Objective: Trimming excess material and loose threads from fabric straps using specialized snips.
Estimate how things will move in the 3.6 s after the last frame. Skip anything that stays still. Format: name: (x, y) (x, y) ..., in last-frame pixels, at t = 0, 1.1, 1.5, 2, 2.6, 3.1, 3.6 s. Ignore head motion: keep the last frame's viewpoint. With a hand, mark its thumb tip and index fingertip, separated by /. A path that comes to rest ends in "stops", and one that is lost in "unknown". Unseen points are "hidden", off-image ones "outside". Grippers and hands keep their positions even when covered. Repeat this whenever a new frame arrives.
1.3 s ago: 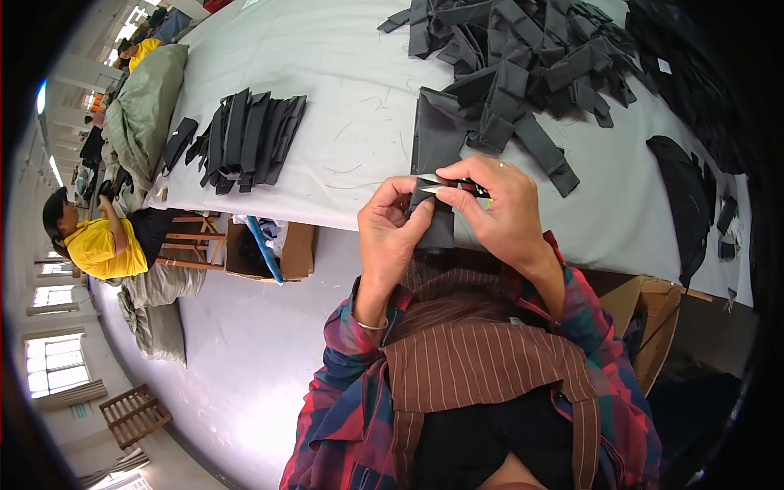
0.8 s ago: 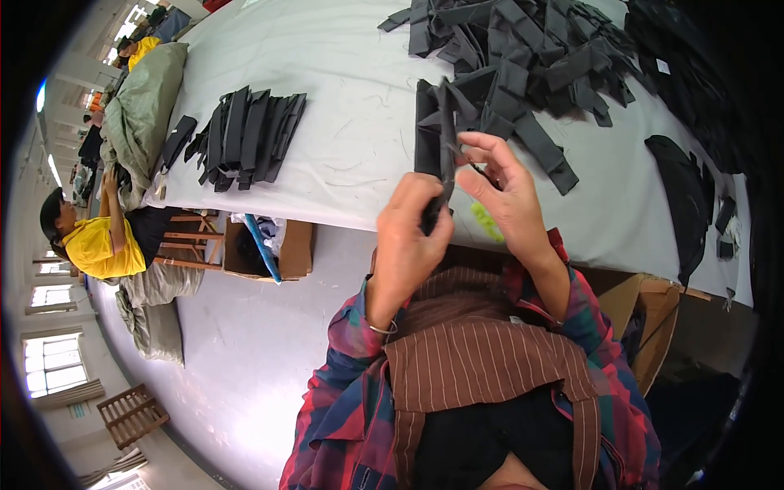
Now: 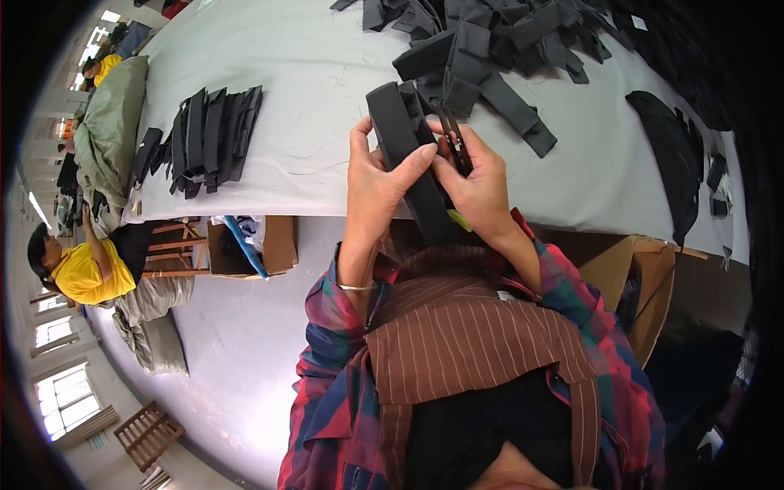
thread snips with neon yellow cord: (454, 142) (486, 176) (486, 175) (480, 175) (476, 174) (454, 173) (519, 135)
dark gray fabric strap: (410, 159) (440, 166) (440, 166) (438, 167) (436, 167) (435, 165) (456, 190)
left hand: (428, 148)/(387, 119) (449, 164)/(422, 126) (449, 163)/(423, 125) (447, 162)/(425, 126) (442, 166)/(421, 128) (442, 164)/(421, 127) (458, 186)/(460, 147)
right hand: (434, 158)/(431, 129) (493, 183)/(490, 169) (490, 178)/(488, 169) (487, 178)/(483, 171) (474, 179)/(476, 172) (460, 181)/(466, 176) (522, 140)/(515, 132)

